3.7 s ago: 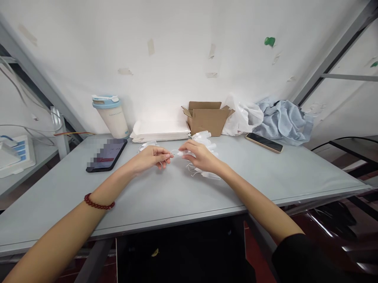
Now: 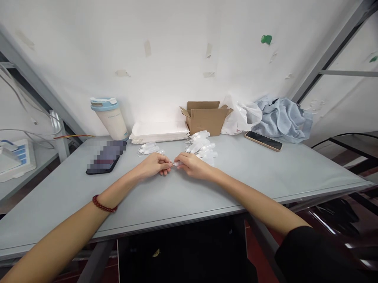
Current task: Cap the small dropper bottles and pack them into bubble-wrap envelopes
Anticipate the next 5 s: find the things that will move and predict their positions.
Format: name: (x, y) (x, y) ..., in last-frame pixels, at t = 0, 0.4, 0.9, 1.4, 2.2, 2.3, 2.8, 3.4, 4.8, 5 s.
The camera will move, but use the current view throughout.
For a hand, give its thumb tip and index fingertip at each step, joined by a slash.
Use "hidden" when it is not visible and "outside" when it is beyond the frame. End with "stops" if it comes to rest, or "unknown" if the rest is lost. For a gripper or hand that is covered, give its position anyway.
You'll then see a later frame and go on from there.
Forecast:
small translucent dropper bottle: (177, 164) (176, 167) (156, 156) (153, 164) (155, 156) hidden hidden hidden hidden hidden
small translucent dropper bottle: hidden hidden hidden (194, 149) (188, 149) (188, 149) (186, 153) (185, 155) (183, 160) (183, 156)
left hand: (175, 165)/(171, 170) (172, 170)/(168, 174) (144, 163)/(139, 165) (139, 164)/(136, 167) (158, 156)/(156, 152) (164, 156)/(164, 150) (173, 158)/(173, 162) (173, 158)/(174, 163) (176, 161)/(175, 168) (176, 162)/(177, 163)
right hand: (179, 166)/(174, 164) (178, 169)/(173, 166) (199, 152)/(188, 152) (200, 151)/(192, 153) (188, 149)/(182, 149) (187, 148)/(181, 148) (184, 148)/(180, 150) (183, 150)/(179, 152) (180, 154)/(177, 158) (182, 151)/(179, 155)

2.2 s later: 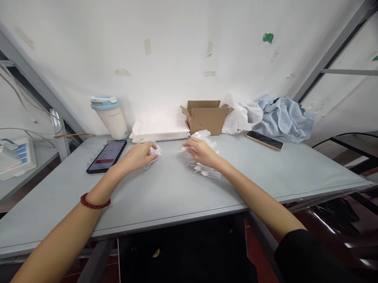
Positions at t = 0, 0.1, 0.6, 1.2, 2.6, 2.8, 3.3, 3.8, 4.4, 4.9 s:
small translucent dropper bottle: (188, 149) (189, 149) (186, 153) (185, 155) (183, 159) (184, 156) (184, 158) (172, 161) (159, 160) (160, 157)
left hand: (158, 155)/(157, 151) (164, 156)/(164, 150) (173, 157)/(173, 161) (173, 157)/(175, 162) (176, 161)/(175, 167) (176, 162)/(177, 162) (177, 159)/(174, 166) (161, 163)/(157, 168) (150, 171)/(140, 172) (155, 163)/(149, 166)
right hand: (188, 149)/(183, 148) (187, 147)/(182, 148) (184, 148)/(180, 149) (183, 149)/(179, 152) (181, 153)/(178, 157) (182, 151)/(179, 154) (181, 152)/(178, 156) (190, 147)/(186, 148) (195, 149)/(188, 148) (190, 151)/(184, 147)

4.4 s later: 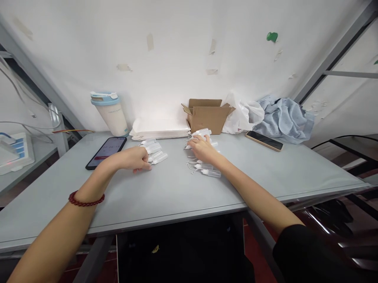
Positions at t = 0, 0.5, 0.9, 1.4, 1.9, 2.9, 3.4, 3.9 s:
small translucent dropper bottle: (194, 145) (188, 147) (185, 147) (185, 149) (185, 150) (184, 154) (185, 155) (184, 158)
left hand: (150, 169)/(140, 169) (155, 161)/(150, 163) (163, 155)/(158, 154) (173, 160)/(174, 161) (175, 155)/(172, 160) (175, 154)/(173, 160) (176, 156)/(174, 162) (178, 160)/(175, 166)
right hand: (196, 148)/(188, 146) (190, 149)/(185, 145) (185, 147)/(180, 149) (185, 149)/(180, 154) (185, 149)/(183, 152) (182, 152)/(181, 156) (183, 152)/(182, 156) (181, 155)/(182, 159)

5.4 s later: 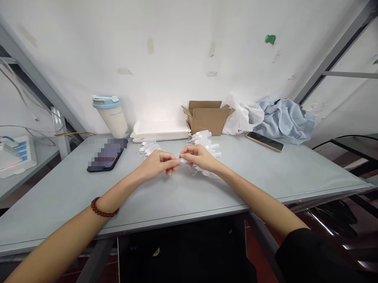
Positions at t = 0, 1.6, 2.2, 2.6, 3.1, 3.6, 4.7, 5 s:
small translucent dropper bottle: hidden (200, 142) (190, 144) (186, 148) (185, 147) (186, 147) (184, 150) (183, 154)
right hand: (181, 156)/(182, 160) (202, 146)/(195, 143) (187, 145)/(186, 144) (186, 144)/(186, 146) (185, 143)/(185, 147) (185, 143)/(185, 147) (181, 149)/(182, 152) (181, 150)/(183, 156)

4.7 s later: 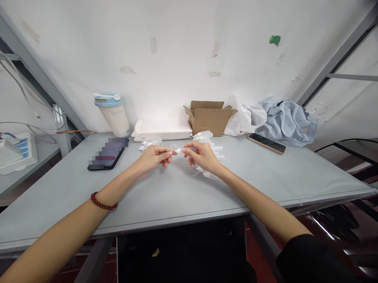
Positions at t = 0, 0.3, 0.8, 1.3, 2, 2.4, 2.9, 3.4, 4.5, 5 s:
small translucent dropper bottle: (185, 150) (184, 154) (183, 156) (185, 152) (181, 151) (156, 141) (155, 144) (154, 144) hidden hidden
small translucent dropper bottle: hidden hidden hidden hidden hidden hidden hidden (203, 142) (187, 151) (187, 153)
left hand: (174, 154)/(172, 161) (177, 158)/(173, 166) (178, 159)/(174, 167) (177, 157)/(176, 158) (172, 154)/(168, 160) (148, 144)/(146, 148) (145, 149)/(140, 154) (145, 143)/(142, 149) (175, 155)/(173, 160) (176, 154)/(175, 157)
right hand: (182, 149)/(183, 152) (182, 151)/(184, 156) (181, 153)/(182, 158) (184, 149)/(185, 154) (189, 144)/(188, 143) (204, 140)/(199, 136) (205, 141)/(201, 136) (206, 141)/(201, 138) (187, 149)/(182, 148) (185, 151)/(180, 150)

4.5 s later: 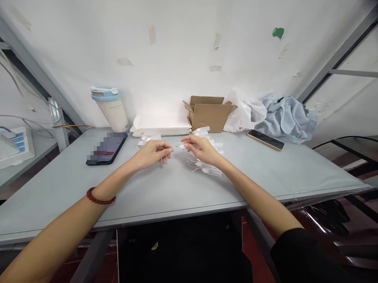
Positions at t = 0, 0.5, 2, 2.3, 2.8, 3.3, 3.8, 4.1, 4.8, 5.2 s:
small translucent dropper bottle: (187, 146) (186, 149) (183, 153) (183, 154) (183, 152) (182, 155) (158, 137) (155, 142) stops
left hand: (175, 150)/(172, 155) (176, 149)/(174, 152) (176, 155)/(173, 159) (176, 156)/(173, 160) (176, 154)/(175, 157) (177, 157)/(175, 161) (150, 140)/(147, 144) (148, 149)/(141, 155) (147, 145)/(138, 152) (152, 145)/(146, 152)
right hand: (186, 145)/(181, 143) (185, 146)/(180, 145) (183, 152)/(179, 149) (182, 153)/(178, 151) (182, 151)/(178, 149) (181, 154)/(177, 152) (202, 134)/(200, 126) (203, 135)/(201, 127) stops

